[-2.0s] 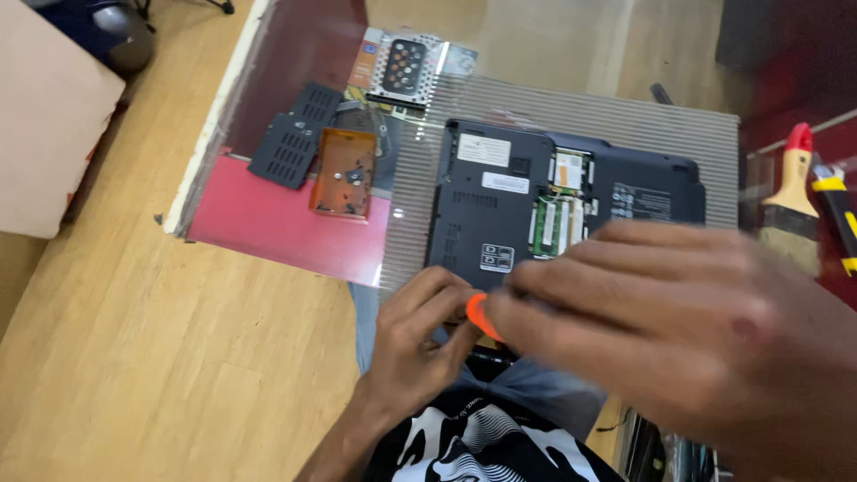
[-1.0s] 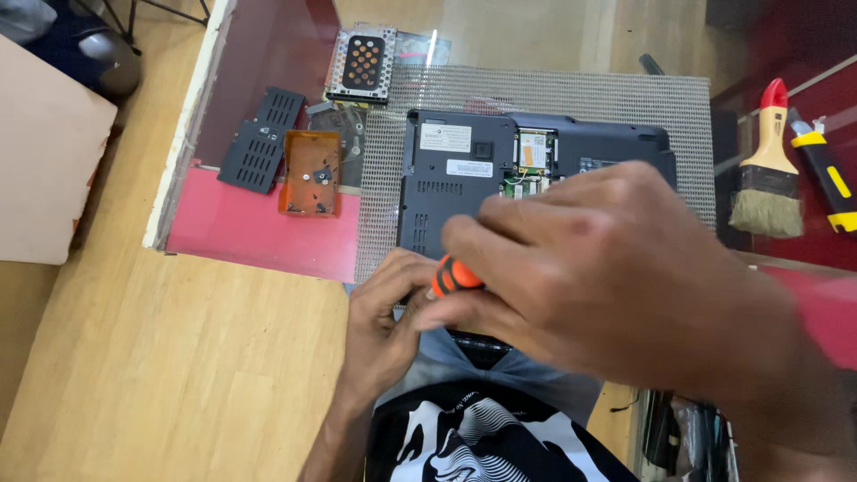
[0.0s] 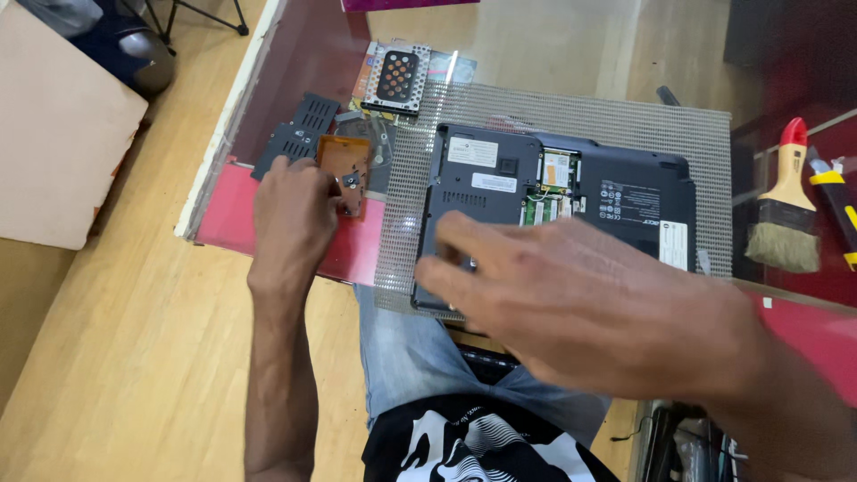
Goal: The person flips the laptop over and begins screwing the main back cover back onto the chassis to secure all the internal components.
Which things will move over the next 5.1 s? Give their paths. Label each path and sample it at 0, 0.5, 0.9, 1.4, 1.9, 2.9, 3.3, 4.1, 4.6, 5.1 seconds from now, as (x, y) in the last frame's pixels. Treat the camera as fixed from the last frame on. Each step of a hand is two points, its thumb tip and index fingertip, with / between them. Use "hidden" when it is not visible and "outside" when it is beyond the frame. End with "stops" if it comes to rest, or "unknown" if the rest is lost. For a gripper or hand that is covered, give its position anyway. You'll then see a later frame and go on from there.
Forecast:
left hand: (327, 201)/(334, 207) (345, 198)/(335, 204) (351, 201)/(339, 200) (353, 194)/(338, 193) (348, 193)/(338, 193) (411, 279)/(416, 267) (422, 288)/(436, 273) (436, 287)/(434, 263) (449, 286)/(452, 277) (469, 297)/(467, 288)
right hand: (476, 330)/(465, 305) (453, 313)/(454, 287) (480, 309)/(467, 308) (503, 298)/(449, 310) (461, 314)/(450, 305) (450, 286)/(430, 278) (449, 294)/(423, 294) (458, 286)/(430, 279) (605, 256)/(639, 246) (623, 260)/(658, 253)

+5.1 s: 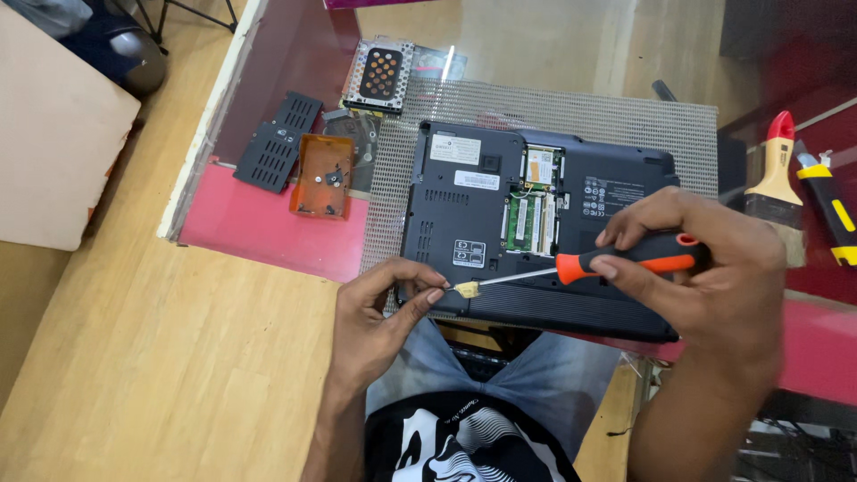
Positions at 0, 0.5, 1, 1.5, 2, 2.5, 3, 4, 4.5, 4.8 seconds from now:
orange and black screwdriver: (578, 266) (575, 272) (567, 280) (567, 277) (501, 315) (483, 315) (485, 300) (496, 294) (499, 295) (466, 319)
left hand: (444, 299)/(442, 289) (440, 300)/(435, 282) (443, 303)/(442, 289) (441, 293)/(452, 278) (461, 322)/(468, 306) (483, 329)/(481, 317) (474, 318)/(478, 293) (318, 190)/(322, 186) (345, 171)/(332, 166) (344, 165)/(330, 157)
right hand: (594, 260)/(628, 253) (589, 273)/(630, 266) (578, 288)/(614, 271) (563, 291)/(610, 242) (483, 344)/(472, 323) (501, 348)/(499, 319) (486, 333)/(505, 283) (521, 345)/(465, 312) (544, 331)/(461, 308) (475, 346)/(477, 322)

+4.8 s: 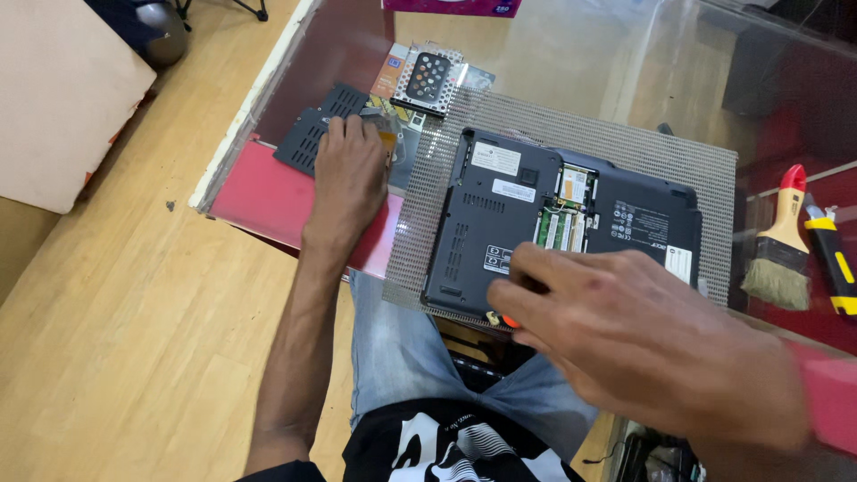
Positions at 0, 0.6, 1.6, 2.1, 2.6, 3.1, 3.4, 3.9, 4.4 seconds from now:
orange and black screwdriver: (510, 320) hidden (514, 305) (691, 328) (725, 399) (733, 396) (739, 397) (763, 415) (753, 416)
tiny dark screw: hidden hidden hidden hidden (606, 343) (622, 349) (641, 351) hidden hidden
left hand: (384, 160)/(372, 151) (385, 160)/(379, 156) (394, 153)/(382, 151) (468, 250)/(473, 246) (599, 360)/(607, 345) (619, 359)/(625, 353) (635, 362)/(646, 357) (663, 372)/(673, 367) (666, 374)/(678, 367)
right hand: (517, 348)/(521, 325) (589, 352)/(509, 321) (508, 336)/(518, 299) (723, 339)/(759, 324) (772, 413)/(800, 409) (772, 396)/(794, 400) (772, 407)/(792, 404) (794, 421)/(813, 427) (787, 431)/(813, 424)

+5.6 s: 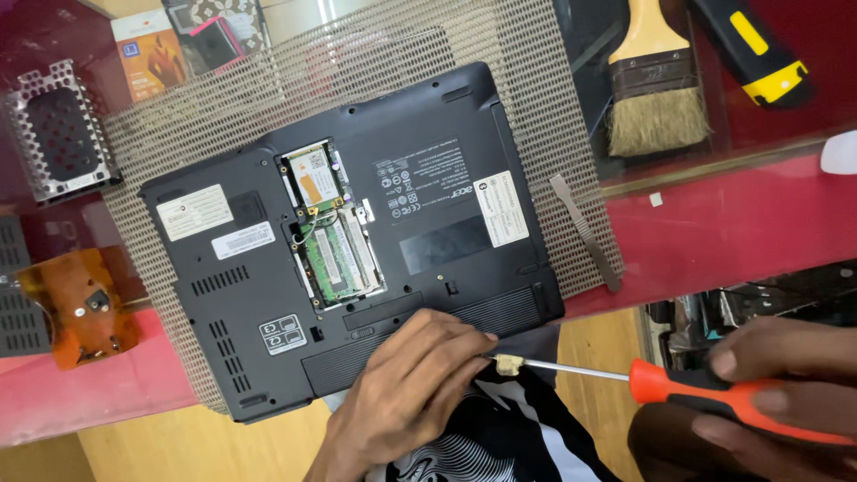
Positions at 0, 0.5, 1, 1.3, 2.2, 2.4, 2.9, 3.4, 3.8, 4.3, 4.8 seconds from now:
orange and black screwdriver: (663, 384) (672, 380) (623, 165) outside outside outside outside outside outside outside outside
left hand: (489, 367)/(491, 351) (501, 367)/(499, 346) (503, 355)/(505, 326) (500, 359)/(504, 335) (398, 187)/(395, 155) (456, 62)/(453, 24) (473, 66)/(469, 54) (477, 71)/(469, 30) (455, 59)/(470, 35) (478, 72)/(469, 54) (476, 67)/(472, 40)
right hand: (727, 432)/(745, 401) (741, 434)/(782, 392) unknown

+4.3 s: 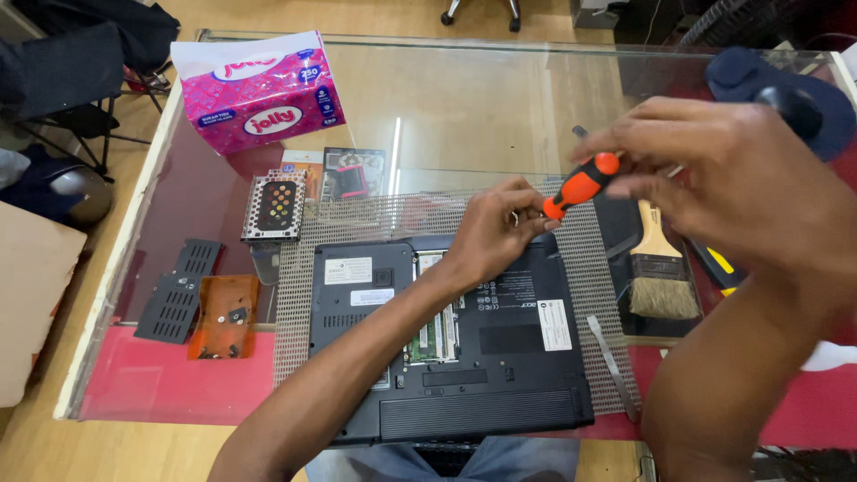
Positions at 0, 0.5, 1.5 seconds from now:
orange and black screwdriver: (573, 190) (570, 181) (567, 173)
right hand: (599, 207)/(584, 166) (586, 147)/(646, 141) (585, 170)/(585, 158)

